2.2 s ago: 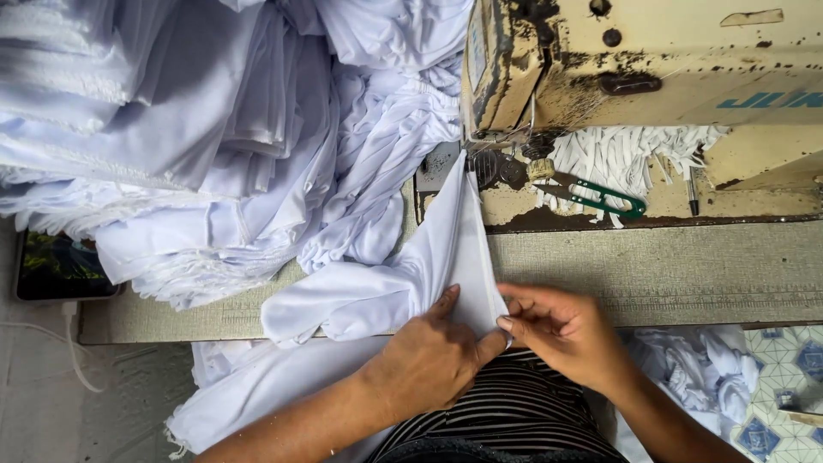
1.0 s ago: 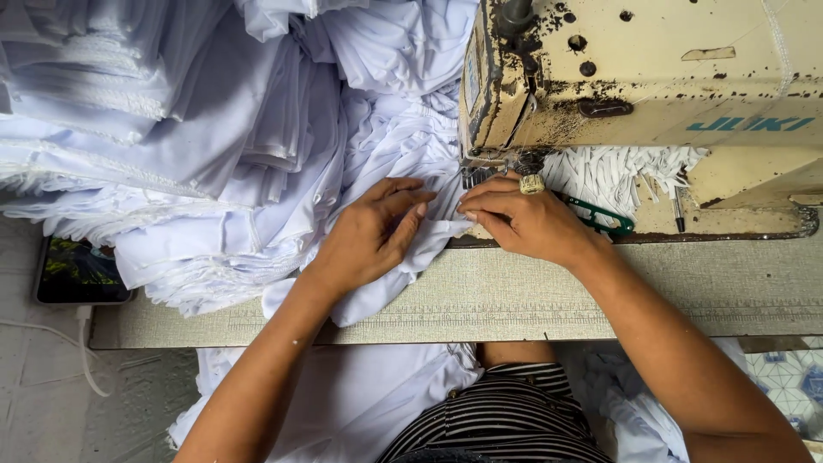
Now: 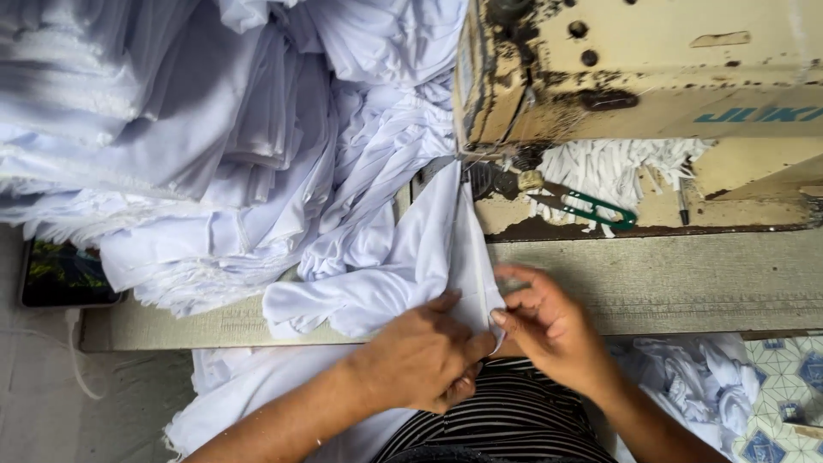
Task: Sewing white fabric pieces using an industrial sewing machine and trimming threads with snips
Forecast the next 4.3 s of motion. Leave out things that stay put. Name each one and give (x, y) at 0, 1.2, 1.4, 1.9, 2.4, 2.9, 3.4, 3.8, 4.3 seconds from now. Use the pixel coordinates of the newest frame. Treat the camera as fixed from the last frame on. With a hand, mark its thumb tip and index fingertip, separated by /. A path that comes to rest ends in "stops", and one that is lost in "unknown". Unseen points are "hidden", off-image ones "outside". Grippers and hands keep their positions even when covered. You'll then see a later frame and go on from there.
white fabric sleeve: (409, 270) (397, 257) (396, 247) (441, 280) (441, 280) (441, 280) (441, 276) (445, 260) (374, 251)
bunch of sewn white fabric pieces: (379, 161) (379, 161) (388, 139) (391, 189) (554, 443) (761, 432) (699, 393) stops
left hand: (470, 370)/(487, 342) (414, 203)/(430, 185) (391, 165)/(377, 94) (405, 201)/(367, 153) outside/(477, 415) (416, 366)/(411, 345) (411, 251)/(411, 226) (447, 327)/(443, 264) (432, 302)/(468, 242)
right hand: (496, 326)/(493, 287) (471, 224)/(456, 217) (465, 240)/(449, 214) (502, 341)/(486, 308) (482, 447)/(477, 370) (753, 432)/(751, 409) (558, 410)/(545, 364) (473, 271)/(478, 262) (445, 320)/(457, 308)

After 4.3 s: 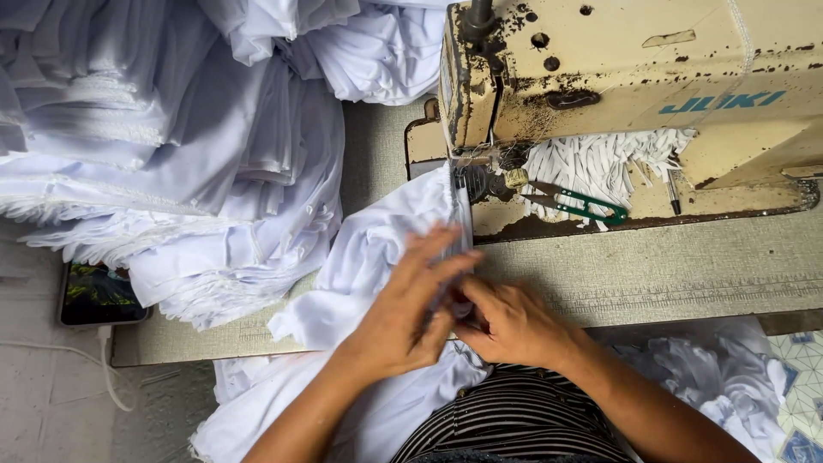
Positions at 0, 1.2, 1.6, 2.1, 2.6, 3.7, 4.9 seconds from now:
white fabric sleeve: (379, 257) (399, 265) (396, 265) (387, 263) (377, 250) (379, 254) (376, 256)
left hand: (435, 301)/(464, 241) (472, 343)/(476, 300) (481, 339)/(460, 308) (492, 342)/(475, 308) (451, 258)/(459, 247) (458, 271)/(476, 248) (458, 265)/(467, 252)
right hand: (451, 321)/(462, 308) (498, 313)/(497, 253) (496, 316)/(493, 265) (489, 336)/(482, 329) (477, 302)/(464, 296) (480, 336)/(466, 323) (483, 318)/(467, 309)

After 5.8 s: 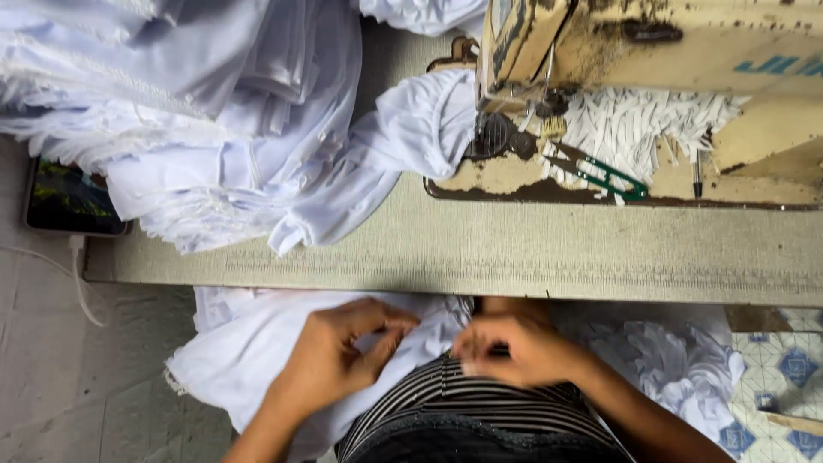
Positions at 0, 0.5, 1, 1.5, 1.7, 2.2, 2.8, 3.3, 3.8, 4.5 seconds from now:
white fabric sleeve: (296, 347) (329, 352) (355, 350) (358, 423) (376, 403) (328, 374) (399, 407) (427, 349) (504, 283) (488, 227)
left hand: (404, 329)/(416, 323) (438, 352)/(417, 326) (375, 339)/(385, 348) outside outside (161, 403)/(166, 366) (522, 461)/(581, 422) (396, 351)/(383, 278) (480, 223)/(474, 232) (448, 116)/(450, 88)
right hand: (464, 370)/(457, 351) (433, 369)/(426, 307) (435, 343)/(444, 337) (403, 432)/(407, 431) (418, 419)/(416, 415) (525, 399)/(491, 367) (481, 447)/(446, 416) (531, 403)/(514, 344) (537, 217)/(528, 237) (614, 115)/(632, 115)

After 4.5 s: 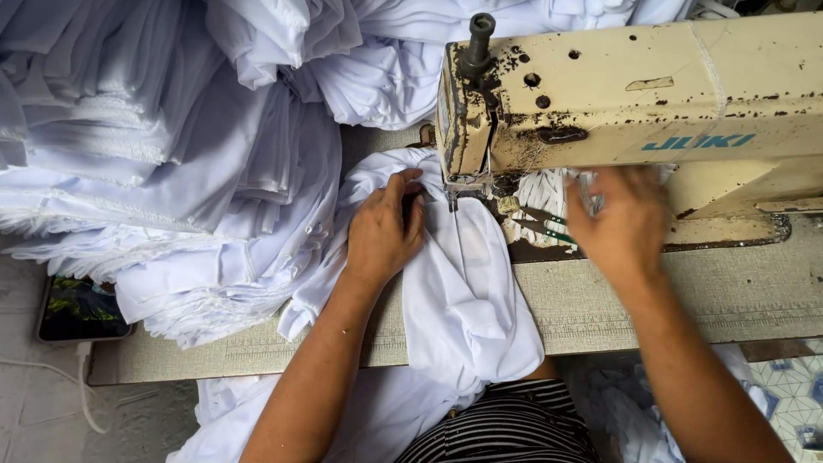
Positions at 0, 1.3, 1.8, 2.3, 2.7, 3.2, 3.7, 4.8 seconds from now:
white elastic strip: hidden outside (427, 323) (438, 348) (458, 330) (452, 285) (457, 266) (456, 243)
left hand: (418, 200)/(417, 177) outside/(467, 430) (283, 388)/(286, 373) (321, 336)/(336, 338) (453, 328)/(459, 299) (458, 290)/(463, 271) (447, 234)/(450, 228) (441, 215)/(443, 220)
right hand: (564, 183)/(580, 182) outside/(509, 459) (565, 275)/(566, 262) (557, 287)/(545, 282) (455, 339)/(458, 325) (469, 285)/(463, 281) (470, 235)/(468, 232) (487, 222)/(471, 223)

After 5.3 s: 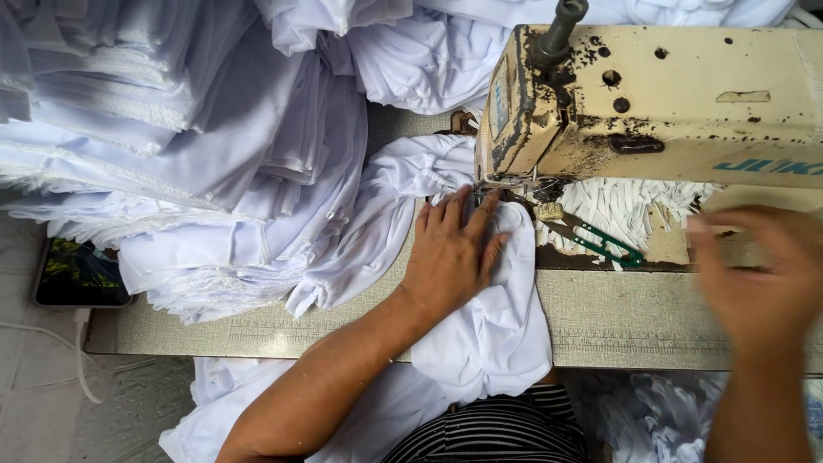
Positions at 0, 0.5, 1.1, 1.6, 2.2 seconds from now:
green thread snips: (594, 240) (594, 240) (597, 221) (535, 205) (605, 230)
white fabric sleeve: (486, 306) (494, 310) (438, 310) (437, 309) (463, 281)
left hand: (507, 236)/(496, 187) (520, 250)/(503, 195) (470, 233)/(475, 222) (479, 235)/(497, 220) (454, 350)/(461, 297)
right hand: (695, 216)/(707, 218) outside/(810, 241) (613, 220)/(605, 206) (526, 204)/(560, 227) (506, 273)/(511, 247)

